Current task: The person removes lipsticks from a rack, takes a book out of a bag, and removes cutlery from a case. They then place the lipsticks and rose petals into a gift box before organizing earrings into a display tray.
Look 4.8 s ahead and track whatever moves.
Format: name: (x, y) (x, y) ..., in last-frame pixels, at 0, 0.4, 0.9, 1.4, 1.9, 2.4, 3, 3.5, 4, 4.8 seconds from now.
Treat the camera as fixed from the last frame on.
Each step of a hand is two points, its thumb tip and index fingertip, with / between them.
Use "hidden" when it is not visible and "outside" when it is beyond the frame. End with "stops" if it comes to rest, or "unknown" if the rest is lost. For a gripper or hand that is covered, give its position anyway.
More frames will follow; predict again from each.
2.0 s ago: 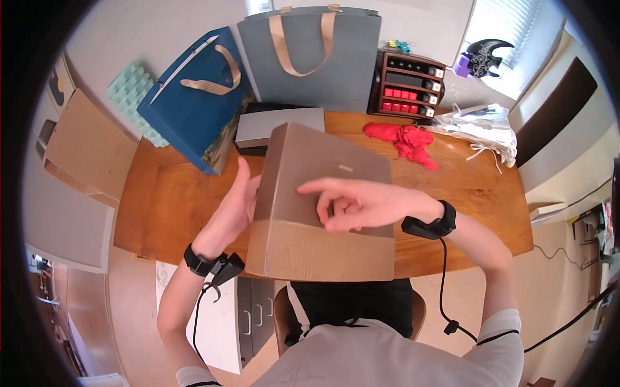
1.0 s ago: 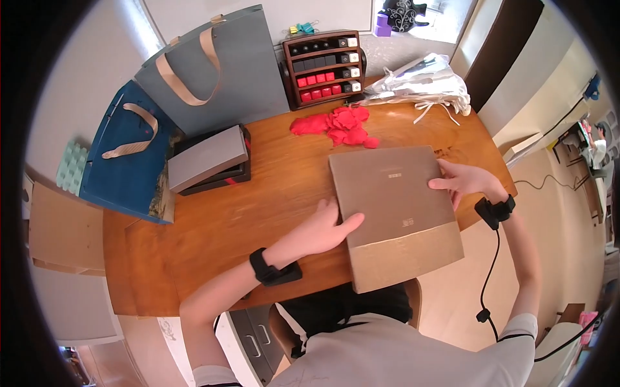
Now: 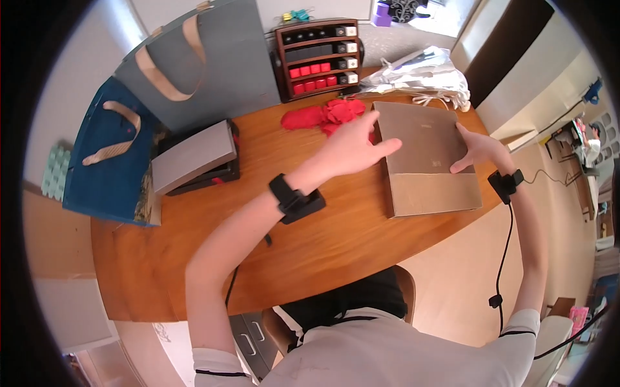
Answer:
brown and gold gift box: (426, 160) (407, 176) (407, 176) (407, 176) (407, 176) (407, 176) (407, 176) (407, 176) (436, 157) (432, 152)
long silver case: (194, 158) (194, 158) (188, 161) (206, 164) (247, 192) (231, 142) (201, 163) (205, 168) stops
black box with red ribbon: (205, 178) (205, 178) (201, 179) (220, 186) (251, 179) (268, 214) (272, 232) (281, 233) (307, 212) (294, 230)
black divided tray: hidden hidden (176, 141) (198, 141) (239, 159) (257, 213) (259, 231) (277, 229) (306, 206) (299, 219)
left hand: (404, 143)/(378, 114) (186, 167)/(163, 138) (150, 168)/(154, 159) (170, 170)/(172, 169) (205, 191)/(204, 190) (219, 239)/(219, 235) (235, 262)/(219, 228) (260, 274)/(245, 198) (274, 250)/(266, 175) (273, 267)/(254, 192)
right hand: (455, 171)/(457, 125) (404, 158)/(399, 123) (224, 173)/(209, 119) (253, 172)/(235, 131) (306, 205)/(290, 156) (283, 165)/(287, 116) (242, 170)/(235, 132) (339, 174)/(328, 146) (405, 216)/(391, 195) (329, 190)/(330, 165)

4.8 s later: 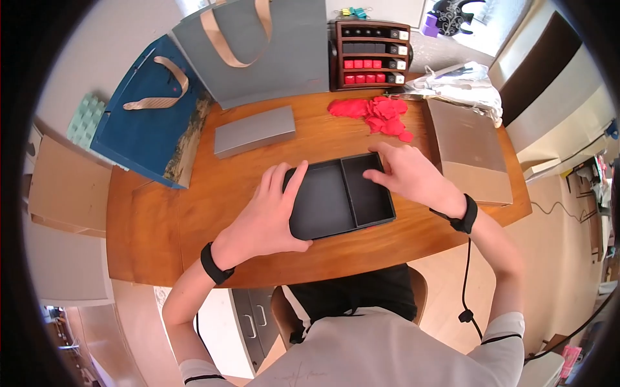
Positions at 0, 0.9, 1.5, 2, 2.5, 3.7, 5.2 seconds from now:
black box with red ribbon: (339, 201) (307, 176) (331, 183) (333, 177) (335, 165) stops
black divided tray: (339, 196) (366, 204) (349, 249) (338, 233) (341, 225) stops
grey earring display pad: hidden (315, 171) (315, 171) (315, 171) (315, 171) (331, 146) (371, 90)
clear plastic packet with blue card: hidden hidden (354, 161) (354, 161) (354, 161) (354, 161) (316, 157)
left hand: (304, 241)/(302, 163) (289, 242)/(275, 172) (294, 207)/(286, 154) (296, 195)/(288, 154) (315, 181)/(314, 137) (320, 147)/(307, 96) (302, 155)/(296, 149)
right hand: (370, 175)/(374, 152) (423, 164)/(418, 159) (402, 213)/(395, 198) (386, 200)/(382, 192) (369, 158)/(372, 144) (351, 131)/(353, 117) (396, 81)/(395, 73)

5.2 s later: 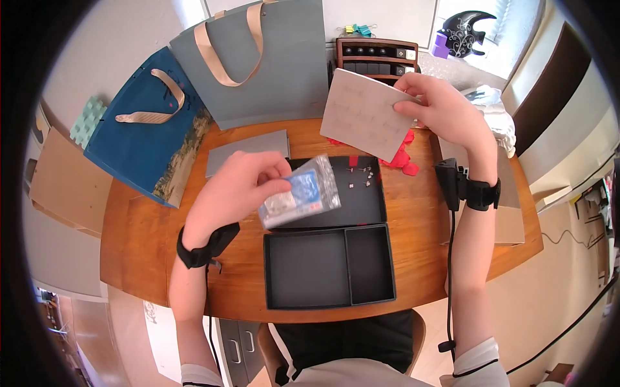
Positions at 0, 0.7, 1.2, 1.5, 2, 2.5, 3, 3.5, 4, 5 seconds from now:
black box with red ribbon: (339, 198) (339, 198) (339, 198) (339, 198) (339, 198) (339, 198) (339, 198) (339, 198) (327, 196) (319, 198)
grey earring display pad: (369, 114) (342, 142) (338, 152) (329, 173) (295, 222) (288, 267) (307, 269) stops
clear plastic packet with blue card: (299, 193) (307, 269) (304, 270) (291, 281) (291, 281) (291, 281) hidden hidden hidden hidden
left hand: (288, 188)/(282, 180) (300, 253)/(302, 246) (299, 251)/(303, 246) (263, 215)/(267, 196) (274, 255)/(302, 199) (268, 310)/(289, 255) (289, 310)/(310, 271) (303, 304)/(326, 272) (302, 287)/(317, 264) (268, 189)/(276, 170)
right hand: (399, 104)/(399, 95) (369, 120)/(374, 117) (364, 123)/(369, 120) (355, 142)/(360, 139) (320, 183)/(315, 182) (322, 218)/(324, 200) (333, 195)/(338, 176) (342, 173)/(347, 165) (371, 182)/(378, 163) (377, 177)/(388, 177)

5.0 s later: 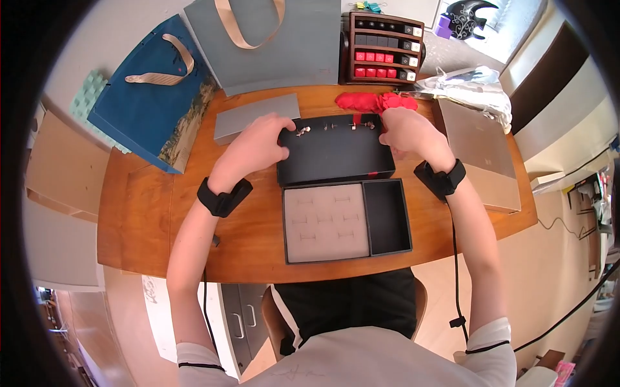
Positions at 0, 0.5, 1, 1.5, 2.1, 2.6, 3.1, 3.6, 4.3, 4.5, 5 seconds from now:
small stud earring: hidden hidden hidden hidden (328, 121) (327, 111) stops
left hand: (281, 147)/(289, 129) (304, 132)/(309, 122) (298, 140)/(303, 135) (288, 138)/(302, 131) (316, 122)/(320, 118) (321, 113)/(324, 105) (323, 119)/(323, 102) (322, 116)/(320, 106) stops
right hand: (385, 138)/(396, 139) (359, 124)/(359, 119) (354, 118)/(352, 120) (355, 143)/(354, 135) (333, 128)/(337, 124) (333, 118)/(330, 117) (340, 109)/(335, 108) (335, 109)/(331, 105) stops

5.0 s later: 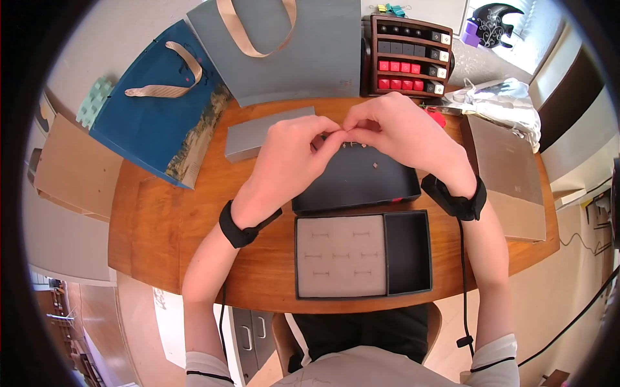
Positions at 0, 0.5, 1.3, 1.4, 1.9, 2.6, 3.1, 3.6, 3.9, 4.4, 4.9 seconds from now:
small stud earring: (344, 131) (340, 131) (337, 134) (333, 142) (306, 226) hidden hidden hidden hidden hidden hidden
left hand: (340, 136)/(337, 131) (338, 137)/(338, 124) (330, 139)/(334, 127) (323, 146)/(327, 136) (300, 231)/(302, 227) (307, 243)/(310, 236) (295, 242)/(300, 237) (298, 237)/(303, 231) (301, 242)/(305, 235) stops
right hand: (353, 133)/(351, 130) (353, 130)/(350, 127) (348, 136)/(347, 130) (344, 142)/(343, 136) (362, 159)/(358, 139) (370, 171)/(366, 139) (368, 168)/(368, 139) (370, 166)/(368, 138) (370, 165)/(368, 137) (364, 182)/(358, 157) (365, 226)/(357, 199)

